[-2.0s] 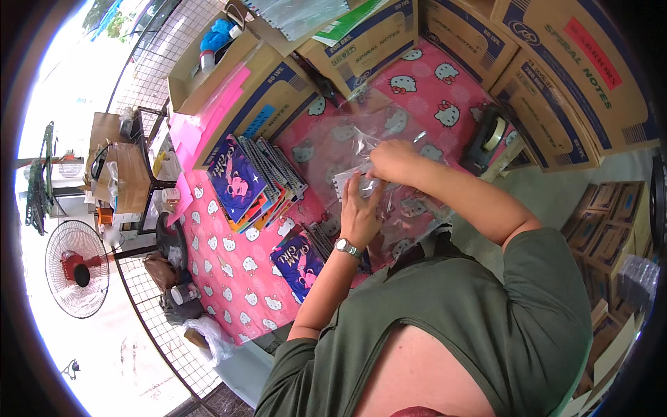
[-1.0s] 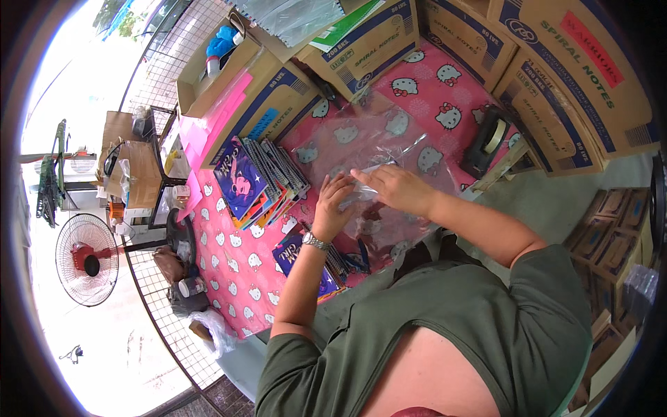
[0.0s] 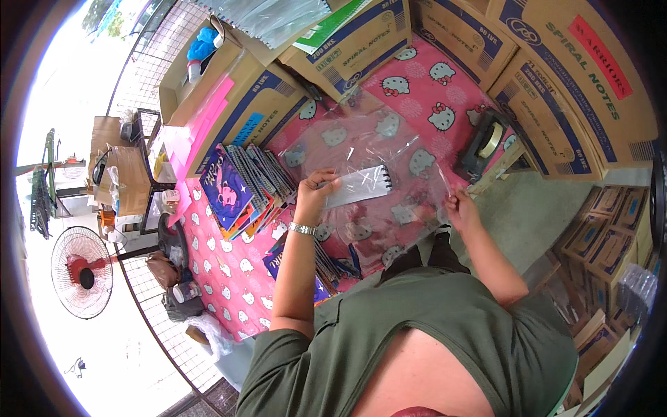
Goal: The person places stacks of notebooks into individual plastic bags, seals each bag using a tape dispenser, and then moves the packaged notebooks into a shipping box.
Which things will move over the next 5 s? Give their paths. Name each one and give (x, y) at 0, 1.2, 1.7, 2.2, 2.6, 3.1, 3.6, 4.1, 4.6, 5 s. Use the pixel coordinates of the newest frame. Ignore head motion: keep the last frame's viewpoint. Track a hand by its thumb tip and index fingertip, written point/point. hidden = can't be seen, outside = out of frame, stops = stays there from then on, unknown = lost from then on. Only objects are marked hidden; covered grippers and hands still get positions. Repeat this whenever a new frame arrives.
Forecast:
plastic-wrapped bundle of spiral notebooks: (357, 186) (359, 189) (359, 189) (358, 188) (358, 187) (363, 188) (363, 187) (359, 180) (369, 188) (371, 188)
left hand: (338, 183)/(338, 178) (333, 183)/(333, 182) (335, 182)/(336, 181) (336, 181)/(336, 181) (338, 181)/(339, 180) (342, 181)/(336, 167) (344, 185)/(348, 168) (351, 239)/(357, 235) (349, 204)/(335, 183) (320, 179)/(317, 173)
right hand: (455, 184)/(453, 185) (452, 208)/(447, 214) (446, 208)/(445, 209) (450, 209)/(448, 211) (421, 154)/(419, 158) (353, 176)/(359, 152) (369, 157)/(377, 148) (327, 210)/(304, 188) (392, 193)/(390, 152) (501, 134)/(490, 129)

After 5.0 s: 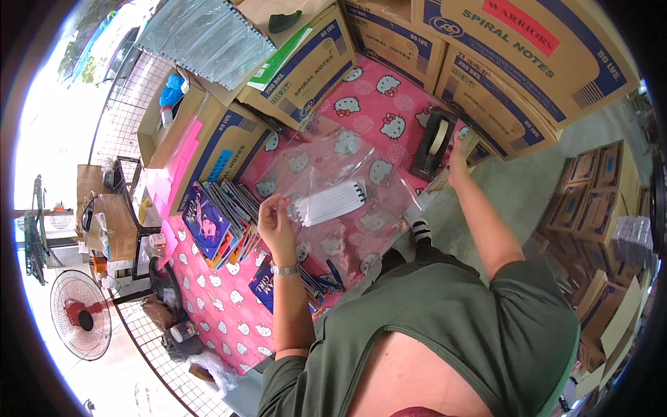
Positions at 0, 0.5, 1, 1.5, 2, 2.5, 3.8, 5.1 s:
black tape dispenser: (432, 145) (398, 112) (406, 123) stops
left hand: (284, 201)/(281, 197) (324, 233)/(307, 203) (310, 250)/(312, 245) (306, 228)/(310, 214) (347, 227)/(335, 212) (347, 226)/(336, 211) (319, 214)/(315, 199) (316, 200)/(315, 197)
right hand: (447, 130)/(438, 128) (390, 132)/(386, 132) (373, 169)/(371, 177) (337, 237)/(330, 215) (424, 137)/(424, 139) (340, 192)/(341, 189) (327, 191)/(328, 182) (427, 144)/(426, 144)

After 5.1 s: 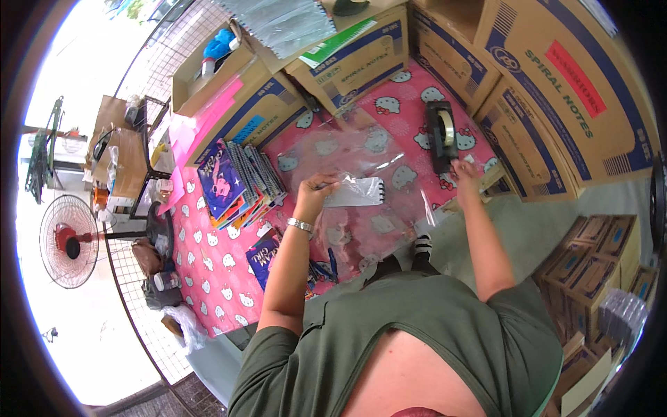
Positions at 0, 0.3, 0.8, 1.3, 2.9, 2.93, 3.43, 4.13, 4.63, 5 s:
plastic-wrapped bundle of spiral notebooks: (352, 192) (355, 193) (369, 192) (353, 184) hidden hidden hidden hidden hidden hidden
stack of spiral notebooks with blue back cover: hidden hidden hidden hidden (228, 191) (228, 191) (233, 181) (314, 218) (279, 271) (256, 336)
purple Glam Girl notebook: (220, 179) (220, 179) (220, 179) (220, 179) (220, 179) (220, 179) (228, 162) (282, 238) (242, 296) (256, 294)
left hand: (337, 187)/(337, 183) (339, 183)/(340, 181) (343, 184)/(344, 178) (333, 206)/(331, 179) (198, 225)/(212, 217) (200, 217)/(217, 210) (215, 171)/(222, 173) (275, 257)/(293, 222) (269, 303)/(284, 267) (264, 349)/(268, 322)
right hand: (456, 163)/(456, 163) (395, 162)/(397, 165) (366, 183)/(378, 180) (375, 203)/(379, 174) (259, 172)/(261, 164) (246, 171)/(250, 166) (251, 164)/(253, 161) (316, 167)/(326, 115) (281, 254)/(272, 235) (253, 309)/(252, 305)

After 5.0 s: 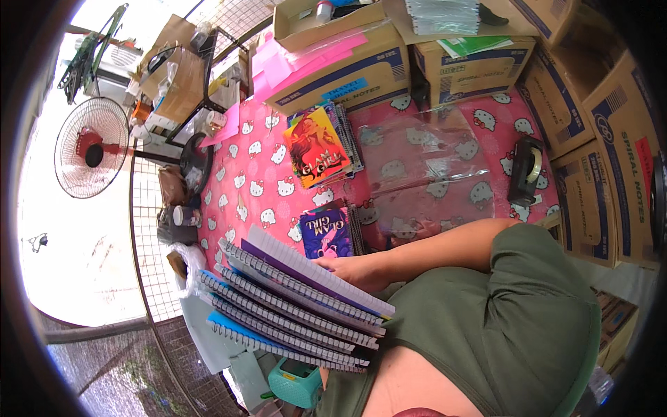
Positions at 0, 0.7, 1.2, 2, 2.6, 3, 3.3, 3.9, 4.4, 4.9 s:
stack of spiral notebooks with blue back cover: (292, 313) (315, 269) (437, 194) (436, 206) (427, 180) (435, 178) stops
purple Glam Girl notebook: (313, 269) (312, 158) (323, 155) stops
clear plastic wrapping sheet: (425, 179) (425, 179) (425, 179) (425, 179) (425, 179) (424, 194) (422, 196) (434, 196) (429, 192) (427, 182)
left hand: (297, 329)/(306, 299) (303, 293)/(314, 268) (423, 231)/(402, 183) (413, 230)/(419, 218) (407, 173)/(401, 165) (407, 166)/(404, 155) (390, 258)/(379, 251) (405, 235)/(395, 223) (360, 199)/(356, 193) (439, 231)/(436, 204)
right hand: (314, 287)/(302, 279) (346, 207)/(312, 179) (449, 215)/(458, 179) (454, 223)/(466, 179) (443, 176)/(458, 182) (426, 257)/(427, 249) (414, 258)/(414, 253) (408, 232)/(407, 226) (482, 177)/(483, 173) (433, 128)/(432, 123)

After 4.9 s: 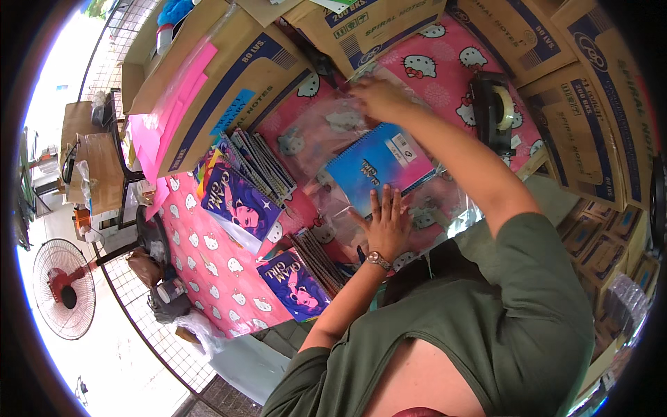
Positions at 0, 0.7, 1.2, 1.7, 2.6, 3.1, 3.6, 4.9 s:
stack of spiral notebooks with blue back cover: (379, 167) (371, 172) (393, 167) (383, 169) (377, 161) (378, 159) (376, 161) (382, 168)
clear plastic wrapping sheet: (375, 167) (366, 162) (397, 168) (401, 164) (401, 161) (401, 157) (394, 159) (393, 157)
left hand: (410, 216)/(395, 190) (404, 215)/(394, 191) (359, 163)/(356, 147) (370, 184)/(352, 159) (360, 175)/(355, 156) (387, 190)/(358, 158) (386, 195)/(362, 162) (336, 139)/(334, 147)
right hand: (358, 102)/(355, 95) (337, 105)/(334, 105) (380, 173)/(374, 166) (364, 166)/(351, 153) (389, 211)/(375, 175) (498, 138)/(493, 140) (501, 152)/(500, 151) (392, 199)/(370, 172)

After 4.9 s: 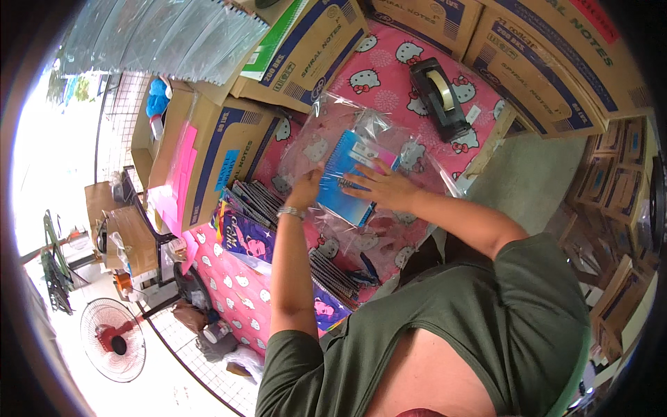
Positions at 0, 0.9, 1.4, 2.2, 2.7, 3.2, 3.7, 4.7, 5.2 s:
stack of spiral notebooks with blue back cover: (356, 178) (359, 148) (361, 148) (364, 146) (362, 148) (361, 148) (359, 153) (353, 146) (356, 146)
clear plastic wrapping sheet: (352, 167) (353, 136) (354, 136) (359, 135) (357, 135) (350, 140) (341, 140) (343, 135) (351, 133)
left hand: (316, 165)/(321, 171) (303, 197)/(311, 161) (337, 175)/(317, 144) (347, 169)/(350, 149) (388, 171)/(362, 145) (403, 171)/(378, 141) (359, 168)/(353, 154) (350, 158)/(336, 145) (335, 146)/(334, 143)
right hand: (377, 203)/(347, 185) (386, 82)/(385, 65) (393, 141)/(388, 127) (385, 171)/(379, 140) (457, 138)/(457, 138) (365, 137)/(368, 125) (350, 145)/(349, 130) (363, 123)/(360, 96) (459, 153)/(459, 153)

